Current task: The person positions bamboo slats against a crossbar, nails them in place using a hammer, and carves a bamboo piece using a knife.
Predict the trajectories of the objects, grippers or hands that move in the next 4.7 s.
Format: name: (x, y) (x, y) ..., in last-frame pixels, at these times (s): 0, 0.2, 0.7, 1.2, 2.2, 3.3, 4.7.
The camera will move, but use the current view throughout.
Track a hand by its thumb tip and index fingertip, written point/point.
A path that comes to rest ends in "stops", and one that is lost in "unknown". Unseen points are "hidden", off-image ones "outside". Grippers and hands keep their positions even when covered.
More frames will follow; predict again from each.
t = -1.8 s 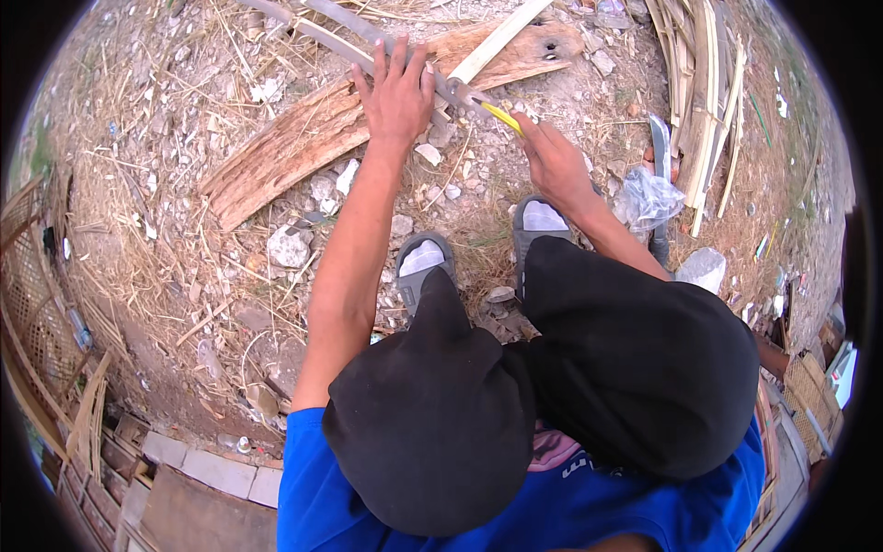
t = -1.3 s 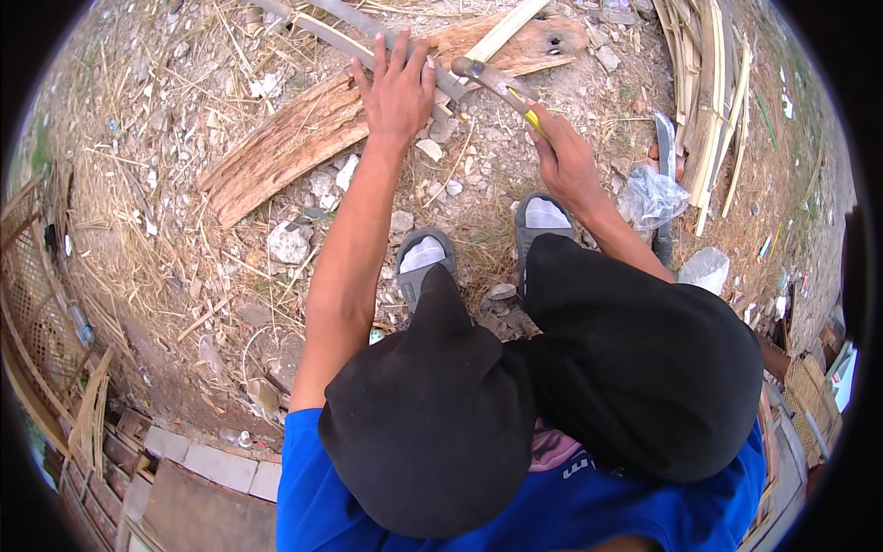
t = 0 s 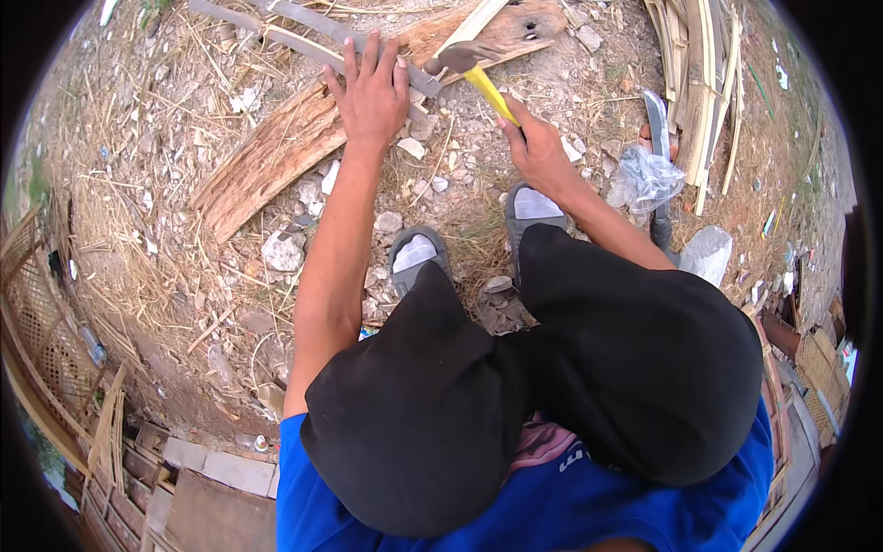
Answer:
yellow-handled claw hammer: (486, 87) (518, 70) (477, 89) (493, 87) (591, 187) stops
bamboo crossbar with two attached slats: (461, 36) (460, 37) (459, 39) (458, 41) (454, 42) outside (249, 31)
right hand: (504, 118)/(505, 94) (508, 113)/(510, 89) (500, 122)/(496, 89) (505, 125)/(504, 95) (568, 203)/(578, 185) (569, 167)/(585, 141) (558, 101)/(556, 94)

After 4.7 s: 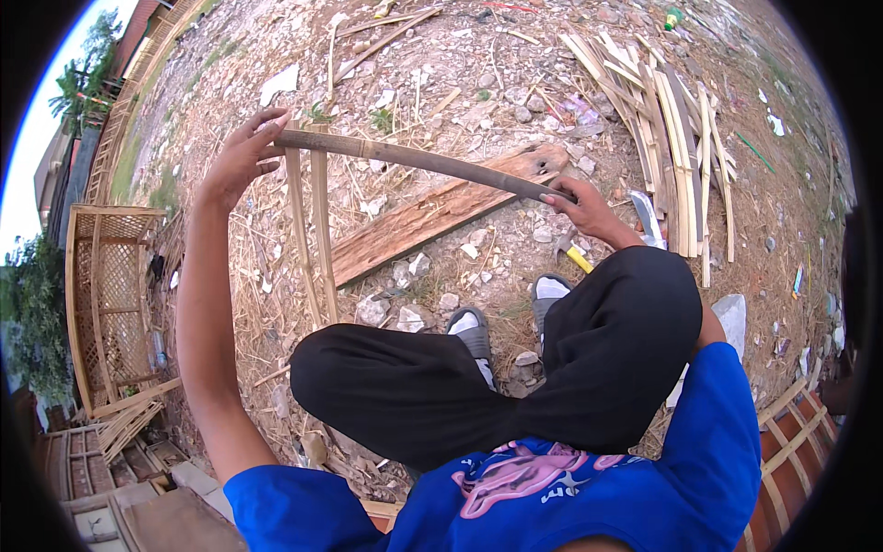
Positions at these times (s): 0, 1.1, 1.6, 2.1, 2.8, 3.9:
bamboo crossbar with two attached slats: (386, 153) (449, 138) (454, 144) (461, 140) stops
single bamboo slat: hidden hidden hidden hidden (634, 130) (606, 166)
left hand: (285, 121)/(288, 113) (327, 452)/(325, 445) (323, 493)/(313, 470) (309, 483)/(300, 457) (308, 467)/(303, 448) (306, 474)/(301, 449)
right hand: (546, 200)/(550, 199) (545, 165)/(550, 155) (586, 194)/(590, 175) (643, 184)/(657, 180) (638, 157)/(634, 162) (588, 202)/(588, 202)

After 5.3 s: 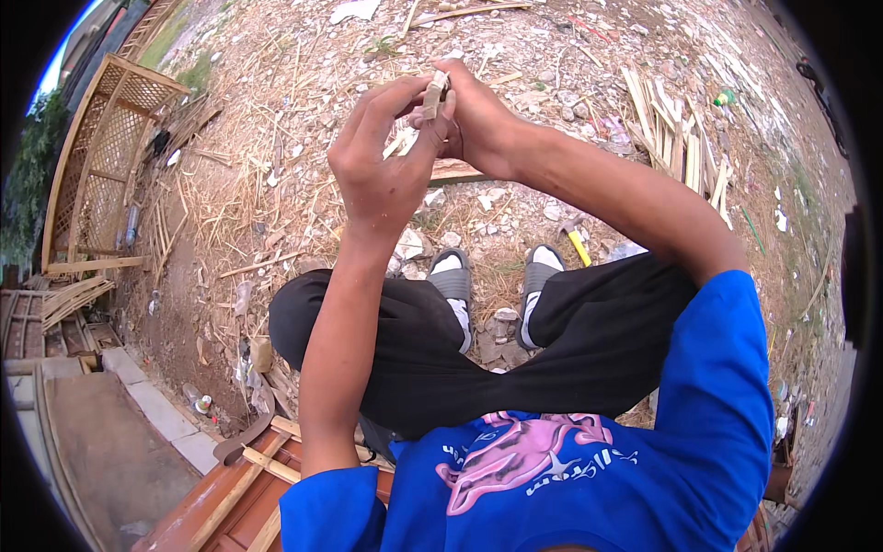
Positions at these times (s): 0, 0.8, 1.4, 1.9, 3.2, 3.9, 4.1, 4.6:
single bamboo slat: (435, 99) (334, 122) (416, 86) (424, 89) (410, 79) (437, 87) (442, 85) (444, 85)
large knife with black handle: (645, 242) (645, 242) (645, 242) (645, 236) (441, 94) (410, 86) stops
left hand: (447, 107)/(421, 77) (238, 114)/(222, 108) (354, 47)/(338, 41) (388, 40)/(361, 23) (360, 31)/(356, 28) (387, 38)/(389, 45) (396, 33)/(398, 45) (398, 30)/(398, 44)
right hand: (438, 57)/(414, 100) (652, 278)/(662, 277) (639, 314)/(651, 312) (651, 306)/(662, 300) (452, 191)/(468, 148) (432, 200)/(450, 143) (439, 191)/(461, 135) (437, 193)/(462, 134)

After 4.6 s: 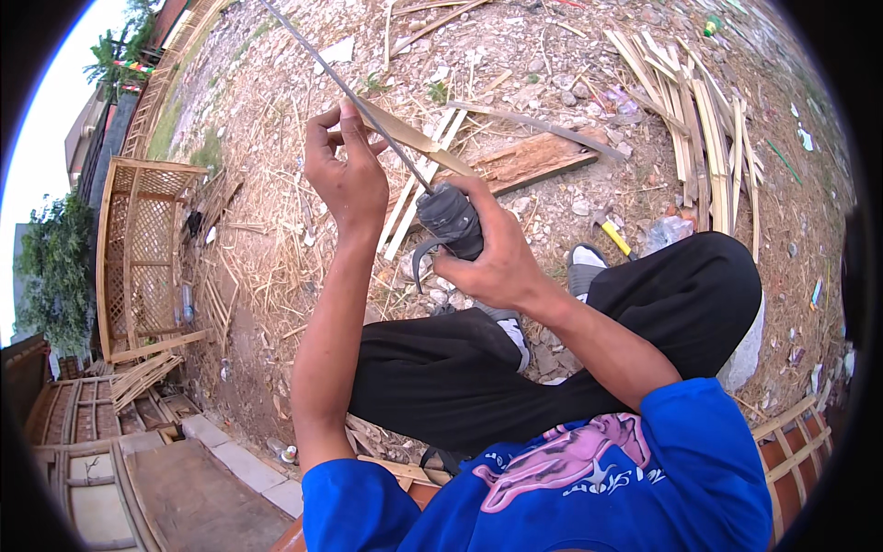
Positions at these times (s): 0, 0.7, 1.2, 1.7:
large knife with black handle: (390, 142) (396, 144) (398, 156) (408, 160)
left hand: (347, 106)/(357, 114) (343, 107)/(351, 116) (337, 117)/(336, 119) (334, 121)/(331, 127)
right hand: (437, 254)/(445, 187) (439, 251)/(445, 193) (436, 248)/(445, 201) (450, 247)/(453, 207)

